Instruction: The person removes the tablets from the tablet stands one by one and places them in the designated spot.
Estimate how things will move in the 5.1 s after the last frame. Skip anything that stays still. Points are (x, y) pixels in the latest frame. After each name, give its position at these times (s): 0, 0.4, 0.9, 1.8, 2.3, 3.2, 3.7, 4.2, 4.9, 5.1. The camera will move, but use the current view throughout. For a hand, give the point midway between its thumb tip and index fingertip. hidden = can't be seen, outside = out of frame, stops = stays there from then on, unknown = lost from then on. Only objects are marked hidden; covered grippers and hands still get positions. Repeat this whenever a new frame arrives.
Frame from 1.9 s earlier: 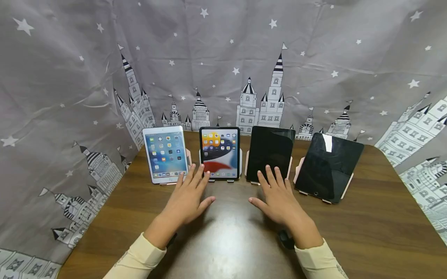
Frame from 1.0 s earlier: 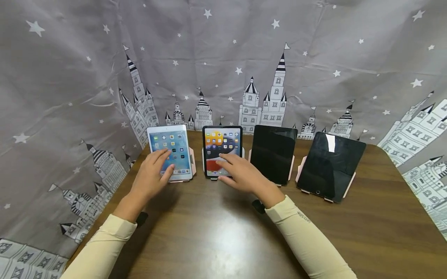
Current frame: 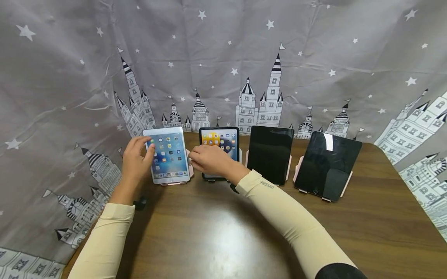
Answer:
white tablet with blue screen: (167, 155) (167, 155) (166, 155) (166, 155) (166, 155) (164, 156) (165, 164) (166, 175) (166, 193) (166, 198)
left hand: (151, 141) (147, 139) (142, 139) (143, 139) (144, 140) (141, 143) (143, 147) (145, 157) (147, 172) (149, 176)
right hand: (191, 160) (184, 153) (183, 149) (182, 140) (183, 138) (181, 139) (184, 146) (186, 157) (187, 175) (188, 180)

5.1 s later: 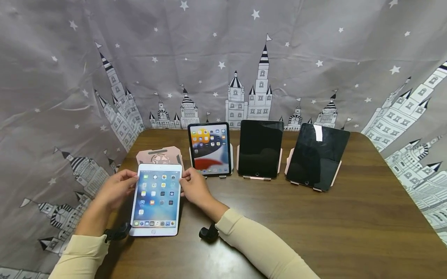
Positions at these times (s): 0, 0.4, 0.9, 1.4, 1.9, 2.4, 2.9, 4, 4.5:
white tablet with blue screen: (156, 199) (157, 209) (160, 216) (160, 219) stops
left hand: (137, 177) (140, 187) (144, 195) (146, 199) (146, 200) (146, 200) (146, 200) (150, 192) (178, 162)
right hand: (179, 179) (181, 189) (183, 196) (185, 201) (185, 202) (185, 202) (185, 201) (185, 194) (214, 160)

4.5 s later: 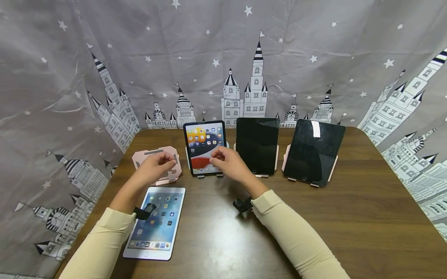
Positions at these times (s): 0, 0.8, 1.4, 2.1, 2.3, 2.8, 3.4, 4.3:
black tablet with colorful screen: (205, 148) (205, 148) (206, 149) (206, 149) (206, 149) (206, 151) (206, 156) (208, 167)
left hand: (174, 162) (181, 137) (184, 134) (185, 137) (185, 138) (185, 139) (185, 142) (186, 151)
right hand: (211, 159) (226, 134) (226, 130) (225, 130) (225, 130) (226, 131) (228, 137) (229, 148)

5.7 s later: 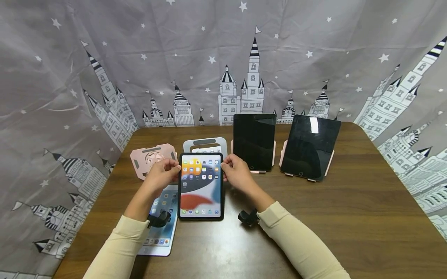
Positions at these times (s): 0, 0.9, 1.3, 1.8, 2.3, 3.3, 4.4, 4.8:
black tablet with colorful screen: (201, 186) (200, 197) (199, 204) (199, 211) (198, 215) stops
left hand: (180, 167) (179, 179) (178, 184) (177, 190) (178, 195) (179, 198) stops
right hand: (222, 165) (222, 176) (221, 183) (221, 189) (220, 193) stops

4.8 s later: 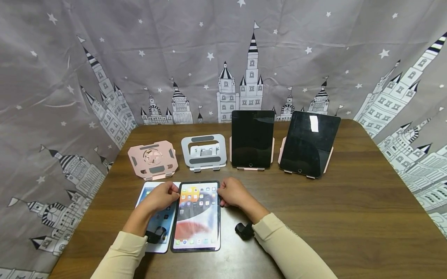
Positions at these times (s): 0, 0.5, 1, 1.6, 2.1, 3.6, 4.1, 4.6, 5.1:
left hand: (178, 196) (178, 195) (179, 195) (180, 197) (181, 194) (232, 120) (233, 121) (229, 118) (224, 122)
right hand: (220, 193) (221, 193) (222, 194) (222, 194) (225, 191) (276, 120) (276, 121) (273, 120) (269, 122)

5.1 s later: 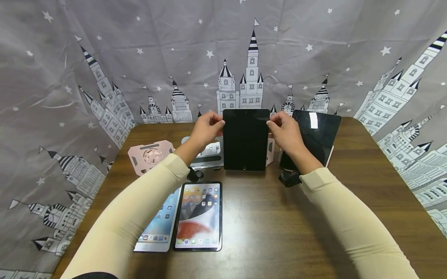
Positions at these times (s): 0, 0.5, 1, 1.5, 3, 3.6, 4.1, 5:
black tablet with dark screen: (246, 140) (242, 155) (244, 171) (243, 190) (247, 211) stops
left hand: (224, 122) (219, 136) (222, 149) (220, 168) (223, 189) stops
right hand: (270, 121) (266, 134) (269, 149) (265, 167) (266, 188) stops

